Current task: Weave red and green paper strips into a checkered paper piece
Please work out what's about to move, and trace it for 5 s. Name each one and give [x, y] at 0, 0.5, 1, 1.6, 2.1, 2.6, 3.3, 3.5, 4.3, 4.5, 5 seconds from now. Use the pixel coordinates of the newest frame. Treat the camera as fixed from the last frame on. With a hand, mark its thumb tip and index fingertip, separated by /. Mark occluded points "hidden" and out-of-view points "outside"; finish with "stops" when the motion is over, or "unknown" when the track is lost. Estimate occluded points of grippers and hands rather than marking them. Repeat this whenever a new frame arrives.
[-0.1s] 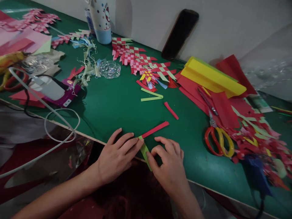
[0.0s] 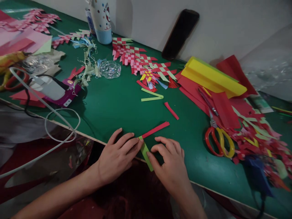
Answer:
left hand: [136, 155]/[143, 142] [139, 160]/[143, 141] [135, 160]/[146, 144] [131, 159]/[145, 144] [138, 165]/[146, 144] [135, 165]/[146, 146] [135, 165]/[147, 145] [135, 164]/[147, 146] [141, 171]/[145, 139] [144, 171]/[145, 143] [137, 163]/[146, 146]
right hand: [150, 150]/[152, 151] [149, 140]/[143, 135] [150, 140]/[144, 135] [148, 165]/[146, 156] [164, 161]/[160, 152] [152, 169]/[150, 161] [154, 169]/[153, 164] [152, 169]/[150, 162] [162, 162]/[151, 156] [166, 158]/[156, 152] [155, 157]/[152, 145]

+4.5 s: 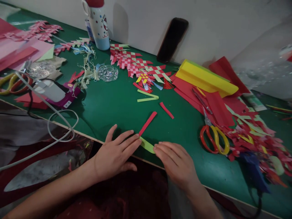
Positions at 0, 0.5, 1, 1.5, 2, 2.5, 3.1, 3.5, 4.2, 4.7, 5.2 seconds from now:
folded light green paper strip: [149, 96] [149, 96] [149, 96] [149, 96] [149, 96] [149, 94] [173, 99] [167, 125] [171, 125] [154, 110] [154, 110]
left hand: [140, 168]/[141, 141] [134, 161]/[142, 144] [133, 159]/[136, 144] [135, 160]/[141, 144] [137, 157]/[142, 144] [135, 155]/[142, 143] [135, 156]/[142, 143] [136, 157]/[143, 143] [135, 155]/[143, 141] stops
right hand: [161, 155]/[151, 149] [150, 154]/[147, 142] [146, 151]/[141, 141] [149, 152]/[145, 144] [169, 114]/[165, 108] [158, 98]/[155, 95] [170, 106]/[171, 106] [170, 126]/[170, 128] [174, 131]/[173, 130] [161, 139]/[153, 129] [148, 147]/[142, 140]

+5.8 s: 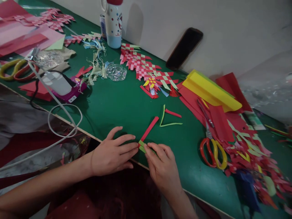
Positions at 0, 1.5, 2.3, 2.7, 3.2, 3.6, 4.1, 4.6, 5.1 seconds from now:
red and green woven paper strips: [142, 144] [146, 149] [145, 148] [142, 144] [143, 145] [143, 146] [143, 145] [143, 145] [145, 147]
folded light green paper strip: [163, 122] [163, 122] [163, 122] [163, 122] [165, 123] [168, 119] [165, 118] [160, 116] [164, 118]
left hand: [135, 165]/[139, 151] [139, 140]/[139, 136] [144, 147]/[140, 142] [138, 150]/[138, 149] [138, 161]/[141, 148] stops
right hand: [148, 153]/[143, 145] [144, 138]/[144, 138] [149, 145]/[147, 148] [145, 140]/[142, 138] [177, 125]/[173, 119] [171, 125]/[170, 126] [158, 120]/[153, 113] [160, 130]/[159, 131] [165, 123]/[168, 123]

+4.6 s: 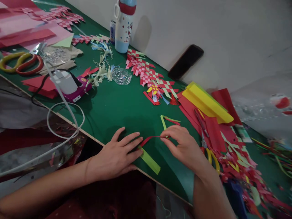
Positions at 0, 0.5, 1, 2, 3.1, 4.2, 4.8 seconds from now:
folded light green paper strip: [164, 123] [165, 125] [177, 141] [160, 150] [149, 147] [148, 145] [153, 146]
right hand: [162, 137]/[161, 138] [166, 130]/[167, 130] [179, 152]/[178, 154] [174, 167]/[169, 166] [159, 156]/[158, 152] [159, 129]/[159, 129] [164, 154]/[163, 155]

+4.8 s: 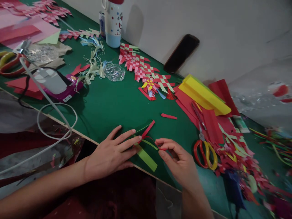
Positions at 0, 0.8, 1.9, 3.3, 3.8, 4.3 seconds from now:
folded light green paper strip: [147, 142] [147, 144] [144, 142] [145, 144] [144, 146] [142, 146]
right hand: [160, 150]/[160, 150] [163, 152]/[162, 154] [157, 174]/[155, 177] [152, 159]/[149, 149] [149, 161]/[145, 152] [144, 158]/[143, 145]

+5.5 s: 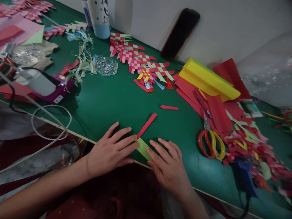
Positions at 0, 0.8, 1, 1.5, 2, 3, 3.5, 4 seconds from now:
folded light green paper strip: [143, 144] [140, 142] [140, 141] [139, 142] [139, 142] [145, 143] [145, 143] [150, 149]
left hand: [134, 160]/[139, 144] [132, 159]/[137, 147] [132, 159]/[137, 147] [132, 159]/[138, 147] [132, 159]/[137, 147] [132, 159]/[137, 147] [137, 164]/[139, 147] [146, 168]/[144, 141]
right hand: [150, 158]/[145, 149] [144, 159]/[140, 147] [143, 158]/[139, 147] [143, 158]/[138, 147] [142, 155]/[139, 144] [147, 147]/[143, 137] [148, 139]/[142, 132] [154, 139]/[142, 132]

